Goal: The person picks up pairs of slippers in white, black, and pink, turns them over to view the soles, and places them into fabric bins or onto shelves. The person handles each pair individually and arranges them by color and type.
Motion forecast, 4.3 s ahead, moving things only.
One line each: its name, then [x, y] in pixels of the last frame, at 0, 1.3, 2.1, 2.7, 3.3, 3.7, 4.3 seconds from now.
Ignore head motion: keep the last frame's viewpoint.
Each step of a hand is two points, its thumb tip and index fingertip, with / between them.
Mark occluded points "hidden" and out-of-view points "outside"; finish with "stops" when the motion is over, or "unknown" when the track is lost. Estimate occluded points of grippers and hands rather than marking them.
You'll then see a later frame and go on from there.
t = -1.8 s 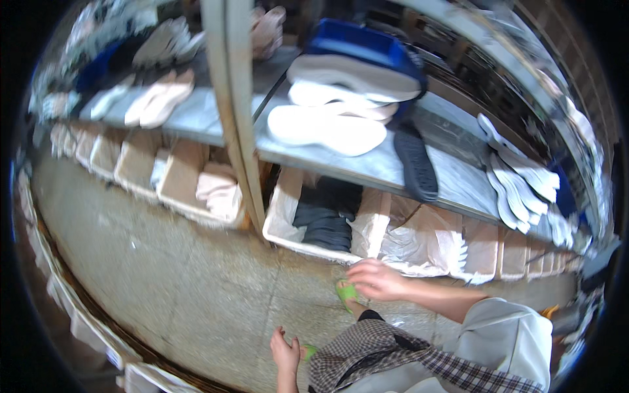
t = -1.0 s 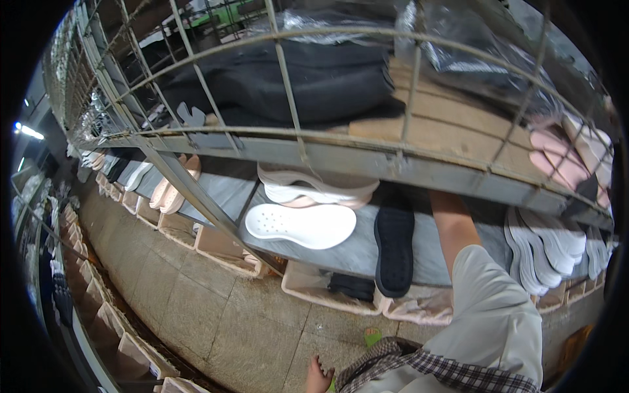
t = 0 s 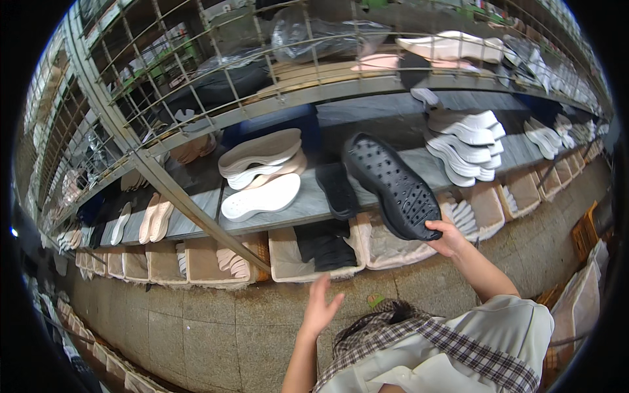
stack of black slipper soles: [391, 189] [271, 310] [318, 322] [317, 323] [312, 322] [304, 323] [255, 322]
left hand: [344, 297]/[328, 276] [251, 328]/[262, 305] [293, 328]/[306, 320] [293, 329]/[305, 320] [286, 326]/[301, 319] [279, 326]/[294, 317] [260, 341]/[258, 316]
right hand: [426, 223]/[420, 205] [286, 282]/[278, 282] [319, 295]/[326, 322] [317, 296]/[324, 322] [316, 293]/[322, 322] [309, 296]/[311, 316] [294, 328]/[277, 293]

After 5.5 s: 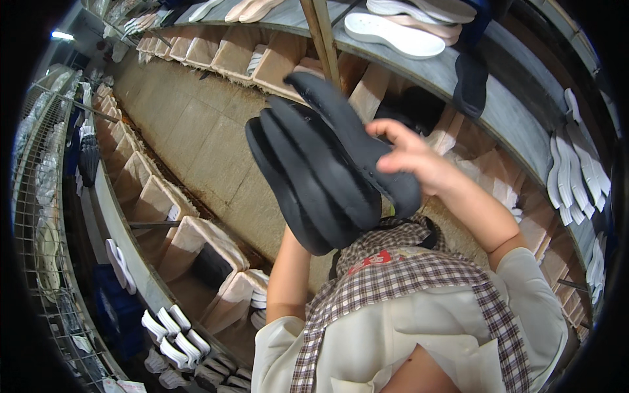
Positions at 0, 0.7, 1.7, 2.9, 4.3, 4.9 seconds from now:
stack of black slipper soles: [326, 167] [320, 173] [320, 173] [473, 127] [484, 114] [440, 190]
pair of black slipper soles: [470, 84] [470, 84] [470, 84] hidden [466, 79] [458, 132]
left hand: [312, 162]/[330, 150] [290, 178]/[308, 161] [288, 172]/[301, 184] [461, 97]/[469, 101] [455, 86]/[455, 94] [404, 155]/[443, 114]
right hand: [389, 151]/[367, 128] [380, 153]/[356, 137] [386, 161]/[355, 152] [493, 128]/[475, 123] [512, 79]/[496, 84] [410, 214]/[440, 194]

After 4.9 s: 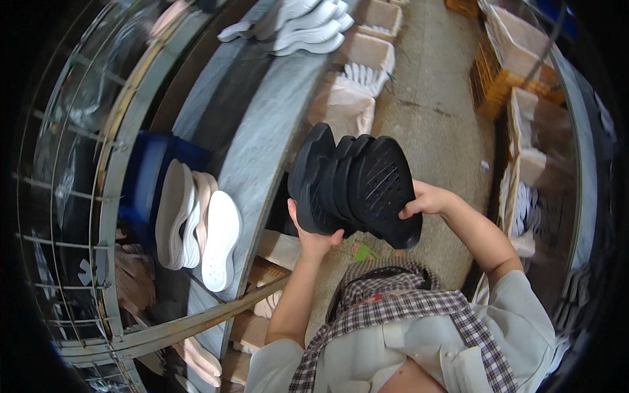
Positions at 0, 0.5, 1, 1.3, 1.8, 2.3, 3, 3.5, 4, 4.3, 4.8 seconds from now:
stack of black slipper soles: [374, 189] [410, 218] [366, 228] [295, 214] [256, 206] [254, 211] [268, 212] [268, 212] [268, 212] [268, 212] hidden
pair of black slipper soles: [313, 182] [365, 209] [337, 216] [271, 205] [242, 189] [242, 198] [240, 208] [240, 208] hidden hidden hidden
left hand: [347, 232]/[294, 195] [384, 252]/[348, 206] [342, 239]/[323, 217] [270, 214]/[258, 205] [246, 203]/[233, 187] [244, 215]/[230, 201] [303, 220]/[298, 214] [458, 296]/[466, 295] [420, 362]/[428, 359] [319, 362]/[323, 352] [257, 390]/[252, 385]
right hand: [404, 217]/[377, 188] [432, 236]/[418, 218] [381, 230]/[373, 218] [298, 209]/[310, 197] [255, 206]/[259, 198] [261, 229]/[262, 229] [328, 258]/[329, 259] [417, 282]/[418, 280] [405, 319]/[406, 316] [394, 328]/[395, 324] [430, 349]/[432, 347]

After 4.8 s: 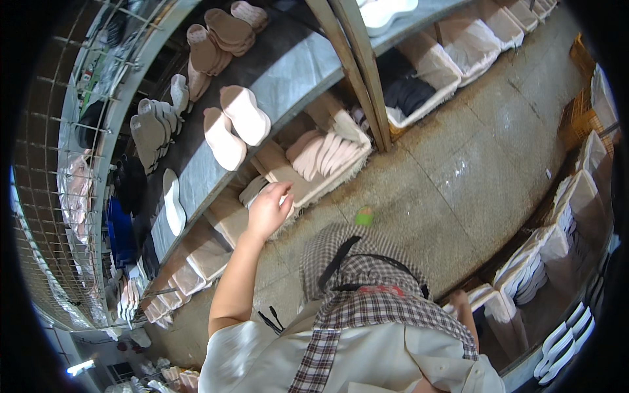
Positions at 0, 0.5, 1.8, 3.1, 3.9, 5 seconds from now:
stack of pink slipper soles: [229, 31] [229, 31] [354, 215] [327, 254] stops
left hand: [290, 197]/[289, 185] [236, 58]/[230, 56] [312, 275]/[330, 239] [337, 225]/[351, 229] [335, 225]/[348, 232] [334, 227]/[349, 238]
right hand: [451, 291]/[452, 292] [420, 266]/[422, 264] [369, 270]/[385, 226] [360, 260]/[339, 253] [358, 262]/[336, 257] [350, 267]/[350, 256]

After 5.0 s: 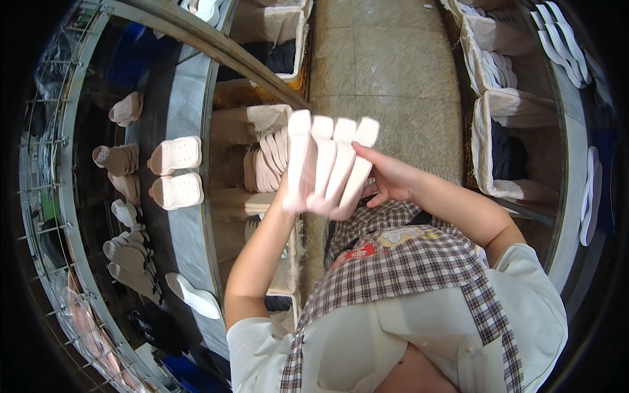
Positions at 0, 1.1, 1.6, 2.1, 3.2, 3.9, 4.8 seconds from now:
stack of pink slipper soles: [329, 165] [281, 118] [277, 117] [275, 117] [348, 128] [315, 133] [298, 150]
left hand: [308, 139]/[330, 138] [260, 121]/[276, 108] [260, 124]/[272, 109] [264, 127]/[271, 110] [335, 154]/[321, 118] [260, 153]/[286, 132] [268, 165]/[282, 139]
right hand: [353, 146]/[351, 157] [330, 166]/[344, 96] [328, 168]/[341, 92] [331, 166]/[341, 93] [351, 126]/[341, 72] [387, 124]/[363, 88] [370, 156]/[336, 102]

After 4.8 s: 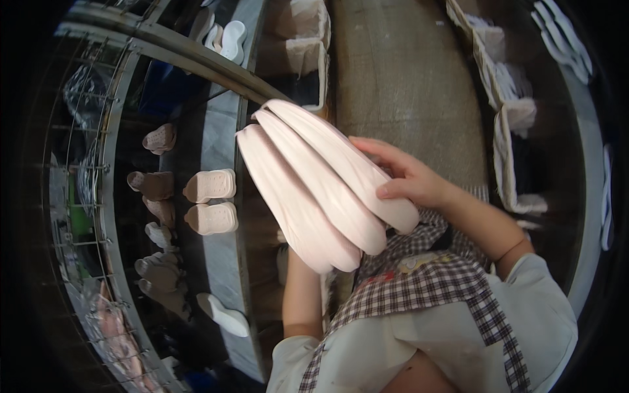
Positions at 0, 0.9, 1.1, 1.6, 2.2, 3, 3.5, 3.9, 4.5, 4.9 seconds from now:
stack of pink slipper soles: [322, 185] [330, 185] [328, 186] [329, 182] [338, 192] [352, 168] [384, 205] [298, 193] [274, 174] [275, 171]
pair of pink slipper soles: [209, 186] [209, 186] [209, 186] [209, 186] [209, 186] [329, 172] [377, 224] [288, 211] [258, 173] [259, 171]
left hand: [297, 197]/[309, 173] [280, 196]/[296, 167] [279, 194]/[294, 166] [274, 197]/[290, 167] [323, 190]/[309, 175] [378, 239]/[363, 208] [350, 225]/[362, 206] [285, 228]/[277, 226] [274, 189]/[262, 188] [277, 185]/[262, 189]
right hand: [383, 189]/[354, 141] [385, 163]/[350, 149] [379, 167]/[351, 153] [390, 163]/[359, 160] [358, 176]/[346, 167] [365, 165]/[355, 164] [390, 210]/[384, 223] [357, 164]/[358, 161] [323, 176]/[322, 171] [325, 175]/[325, 172]

